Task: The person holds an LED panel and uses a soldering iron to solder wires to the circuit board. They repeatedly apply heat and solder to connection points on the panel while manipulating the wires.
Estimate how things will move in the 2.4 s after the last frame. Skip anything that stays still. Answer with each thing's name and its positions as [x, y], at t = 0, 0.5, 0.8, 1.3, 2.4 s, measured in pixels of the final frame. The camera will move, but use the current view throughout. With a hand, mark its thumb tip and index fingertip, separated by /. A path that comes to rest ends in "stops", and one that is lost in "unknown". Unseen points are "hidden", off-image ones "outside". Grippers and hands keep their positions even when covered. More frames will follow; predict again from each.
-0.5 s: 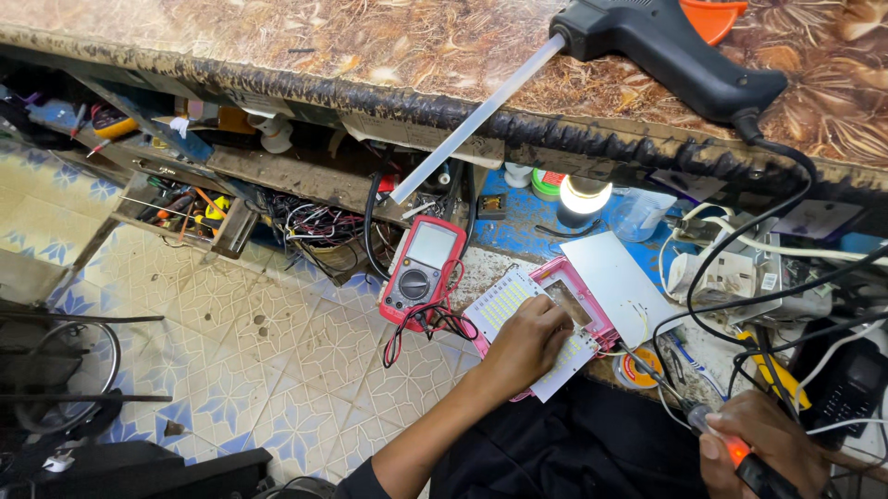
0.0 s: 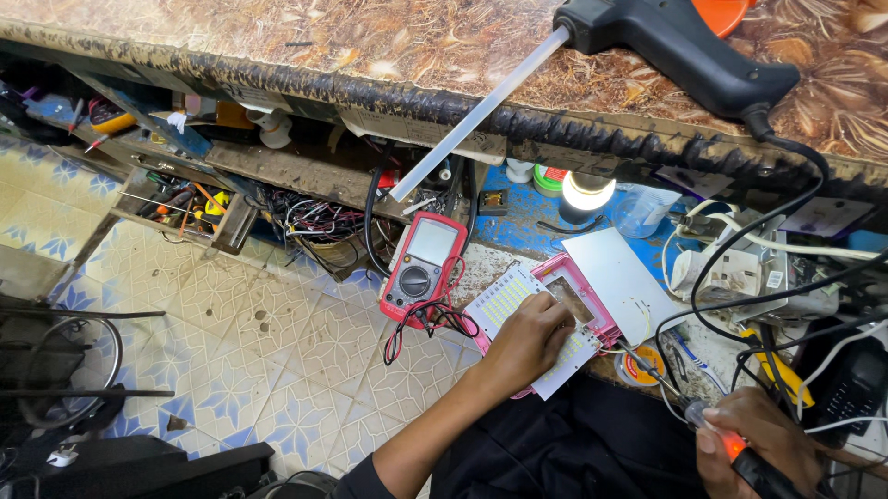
soldering iron with orange and black handle: [716, 430] [719, 430] [720, 432] [740, 436] [751, 443]
right hand: [706, 430]/[716, 410] [709, 429]/[712, 412] [711, 429]/[717, 410] [729, 436]/[731, 415] [735, 446]/[748, 416]

